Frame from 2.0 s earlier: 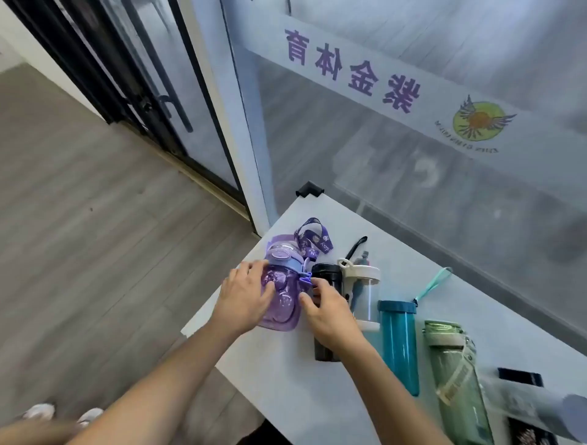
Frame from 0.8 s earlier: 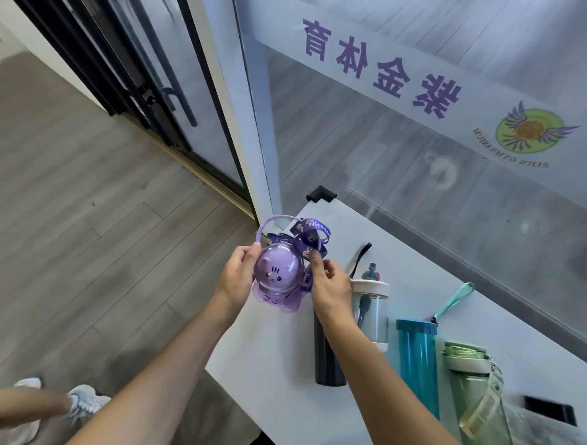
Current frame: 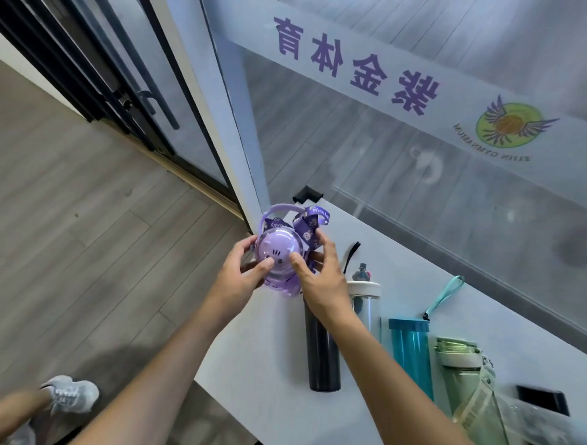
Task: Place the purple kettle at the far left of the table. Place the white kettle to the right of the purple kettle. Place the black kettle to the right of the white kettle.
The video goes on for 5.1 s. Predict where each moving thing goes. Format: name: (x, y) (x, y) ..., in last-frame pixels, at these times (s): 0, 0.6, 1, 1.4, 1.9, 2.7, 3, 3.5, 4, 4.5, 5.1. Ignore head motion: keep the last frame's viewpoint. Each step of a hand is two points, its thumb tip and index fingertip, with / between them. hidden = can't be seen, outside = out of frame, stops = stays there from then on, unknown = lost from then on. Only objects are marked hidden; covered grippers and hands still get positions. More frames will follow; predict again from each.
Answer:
large purple bottle with strap: (281, 255) (324, 222) (331, 215) stops
clear bottle with white loop lid: (365, 306) (365, 306) (365, 306) (365, 306) (363, 316) (391, 254) (394, 254) (394, 259) stops
black bottle with wrist strap: (322, 341) (322, 341) (322, 341) (322, 341) (322, 341) (320, 360) (319, 362) (320, 365) (321, 366) (359, 381) (518, 349)
teal bottle with strap: (412, 360) (412, 360) (412, 360) (412, 360) (412, 360) (412, 360) (412, 360) (412, 360) (412, 360) (412, 360) (433, 393)
left hand: (273, 260)/(263, 238) (322, 218)/(308, 201) (331, 210)/(314, 192) (321, 222)/(299, 203) (328, 340)/(320, 287) (324, 359)/(316, 303) (325, 361)/(319, 304) (326, 362)/(322, 308) (331, 368)/(306, 301) (350, 420)/(357, 367) (425, 375)/(426, 328)
right hand: (292, 252)/(316, 226) (338, 216)/(355, 207) (345, 210)/(362, 203) (354, 215)/(373, 206) (338, 288)/(372, 275) (368, 260)/(407, 237) (372, 259)/(409, 239) (375, 269)/(417, 241) (395, 293)/(441, 261) (362, 381)/(385, 356) (539, 362)/(583, 335)

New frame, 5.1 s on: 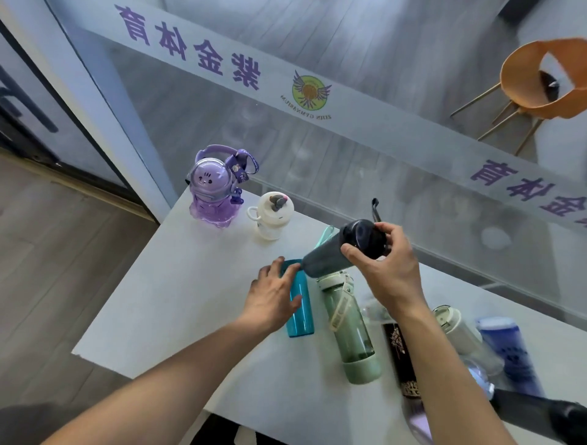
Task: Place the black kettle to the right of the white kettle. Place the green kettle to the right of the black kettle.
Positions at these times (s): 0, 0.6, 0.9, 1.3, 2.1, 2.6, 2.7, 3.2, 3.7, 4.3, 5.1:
black bottle with wrist strap: (343, 250) (337, 231) (324, 226) stops
green translucent bottle: (349, 327) (349, 327) (349, 327) (349, 327) (349, 327) (349, 325) (352, 320) (368, 269) (381, 248) (392, 247) (394, 248)
teal bottle with strap: (297, 299) (266, 319) (257, 332) (252, 340) (265, 341) stops
left hand: (301, 294)/(298, 260) (279, 322)/(283, 283) (269, 333)/(275, 293) (265, 341)/(273, 301) (273, 344)/(288, 297) (276, 331)/(285, 291) (277, 327)/(282, 291) (316, 257)/(311, 223) (331, 238)/(350, 209) (333, 238)/(349, 208) (380, 282)/(392, 249)
right hand: (343, 248)/(370, 227) (329, 221)/(352, 198) (318, 224)/(341, 201) (319, 228)/(342, 205) (338, 268)/(359, 253) (327, 280)/(339, 275) (332, 276)/(345, 271) (369, 253)/(391, 237) (380, 244)/(404, 225) (390, 241)/(417, 227) (451, 286)/(462, 284)

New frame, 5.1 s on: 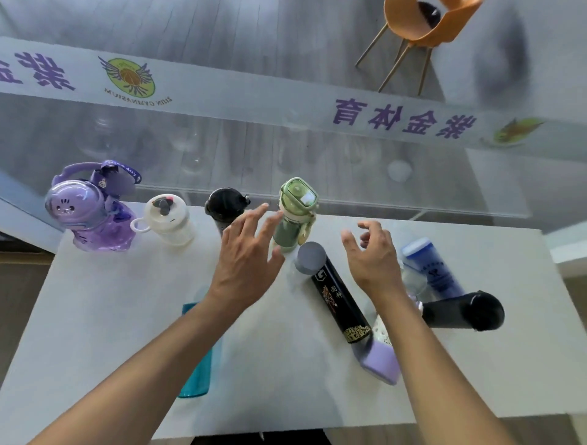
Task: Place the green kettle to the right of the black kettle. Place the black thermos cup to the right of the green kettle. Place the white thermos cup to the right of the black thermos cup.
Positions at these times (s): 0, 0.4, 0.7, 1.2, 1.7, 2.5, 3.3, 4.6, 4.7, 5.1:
black thermos with gold pattern: (338, 297) (338, 297) (339, 296) (353, 240) (354, 224) stops
clear cup with cream lid: (413, 283) (413, 283) (413, 283) (413, 283) (413, 283) (386, 265) (370, 248) (398, 229) stops
clear bottle with gray lid: (309, 261) (309, 261) (309, 261) (309, 261) (309, 261) (309, 261) (348, 270) (377, 277) stops
left hand: (276, 251)/(278, 216) (306, 303)/(316, 264) (315, 309)/(318, 266) (320, 305)/(317, 265) (323, 306)/(319, 264) (318, 287)/(315, 254) (357, 284)/(343, 255) (387, 292)/(374, 266) stops
right hand: (345, 231)/(358, 226) (334, 281)/(345, 269) (316, 280)/(333, 267) (341, 238)/(356, 224) (343, 236)/(358, 212) (366, 262)/(376, 243) (376, 262)/(380, 234) (404, 255)/(418, 210) (413, 257)/(425, 229) (415, 257)/(427, 241)

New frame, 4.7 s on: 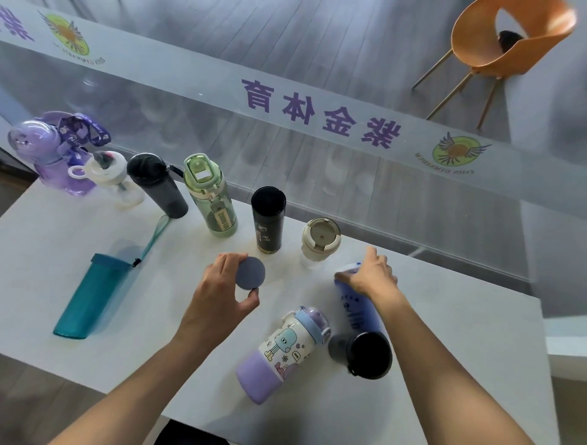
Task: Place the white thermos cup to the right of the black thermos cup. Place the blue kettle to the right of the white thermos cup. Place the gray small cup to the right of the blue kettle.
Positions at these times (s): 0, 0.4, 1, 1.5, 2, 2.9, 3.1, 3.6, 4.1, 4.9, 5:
blue printed cup with pale lid: (358, 299) (362, 295) (385, 259) (375, 256) (376, 255) (376, 255) (378, 254) (379, 256) stops
clear bottle with gray lid: (249, 274) (248, 273) (262, 280) (256, 278) (301, 272) (438, 288) (433, 278) (428, 271) (423, 273) stops
dark tumbler with black lid: (362, 354) (362, 354) (362, 354) (362, 354) (362, 354) (362, 354) (362, 354) (362, 354) (362, 354) (377, 349) (398, 345)
left hand: (258, 294)/(248, 262) (258, 290)/(246, 260) (268, 301)/(262, 268) (265, 298)/(257, 263) (308, 298)/(299, 253) (381, 282)/(399, 236) (377, 278)/(391, 246) (380, 273)/(391, 247) (376, 291)/(377, 266) (326, 409)/(334, 389) (340, 407)/(345, 387)
right hand: (335, 276)/(368, 252) (338, 276)/(365, 266) (363, 266)/(401, 250) (355, 266)/(395, 245) (294, 304)/(322, 259) (424, 296)/(449, 285) (423, 289)/(442, 275) (422, 280)/(442, 264) (424, 319)/(437, 297) (371, 378)/(403, 344) (396, 373)/(431, 344)

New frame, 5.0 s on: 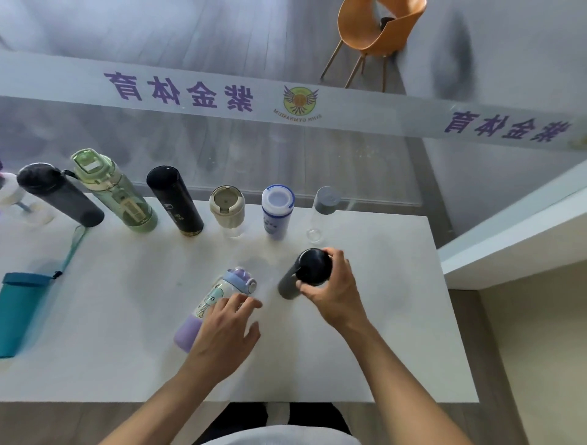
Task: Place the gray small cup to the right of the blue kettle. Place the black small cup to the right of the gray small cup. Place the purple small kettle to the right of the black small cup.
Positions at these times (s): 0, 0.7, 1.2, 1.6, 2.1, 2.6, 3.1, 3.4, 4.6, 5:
dark tumbler with black lid: (306, 272) (364, 217) (364, 217) (360, 220) stops
purple and white cartoon bottle: (213, 305) (213, 305) (213, 305) (213, 305) (213, 305) (214, 311) (216, 315) (183, 310) (310, 320) (400, 324)
teal bottle with strap: (19, 314) (19, 314) (19, 314) (19, 314) (19, 314) (19, 314) (19, 314) (34, 291) (219, 311) (300, 317)
left hand: (257, 326)/(259, 310) (320, 303)/(317, 290) (326, 306)/(322, 293) (312, 306)/(309, 293) (243, 326)/(242, 313) (120, 345)/(125, 329) (50, 320)/(56, 306) (15, 291)/(4, 268) (224, 330)/(213, 284) (318, 340)/(314, 296)
right hand: (297, 285)/(319, 256) (362, 219)/(379, 195) (365, 221)/(379, 193) (370, 223)/(383, 197) (262, 301)/(260, 276) (215, 289)/(243, 276) (199, 278)/(225, 283) (156, 286)/(188, 261) (301, 332)/(328, 302) (390, 329)/(418, 303)

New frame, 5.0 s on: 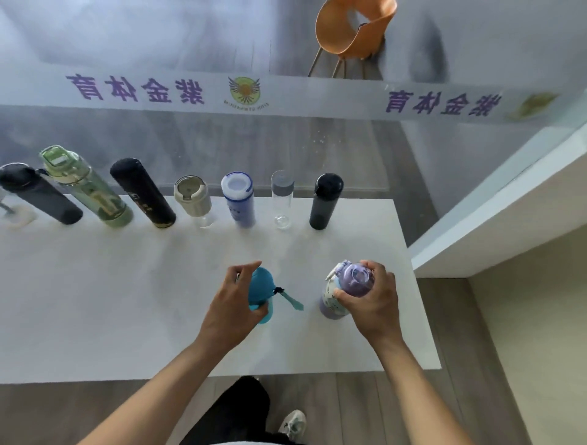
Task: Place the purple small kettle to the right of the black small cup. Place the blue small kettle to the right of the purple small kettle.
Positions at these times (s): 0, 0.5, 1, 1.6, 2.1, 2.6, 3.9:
dark tumbler with black lid: (326, 200) (326, 200) (326, 200) (326, 200) (326, 200) (321, 198) (328, 187)
purple and white cartoon bottle: (346, 288) (373, 230) (371, 198) (374, 196) (374, 196) (374, 196) (368, 198)
teal bottle with strap: (260, 292) (301, 261) (312, 255) (336, 254) (387, 251) (390, 245) (392, 211)
left hand: (267, 306)/(261, 264) (308, 272)/(310, 237) (324, 262)/(321, 229) (352, 263)/(347, 229) (379, 204)/(374, 174) (331, 199)/(333, 177) (366, 199)/(378, 176)
right hand: (334, 292)/(359, 266) (363, 232)/(385, 211) (363, 202)/(379, 179) (386, 239)/(401, 212) (380, 258)/(395, 240) (384, 255)/(396, 238) (386, 220)/(397, 213)

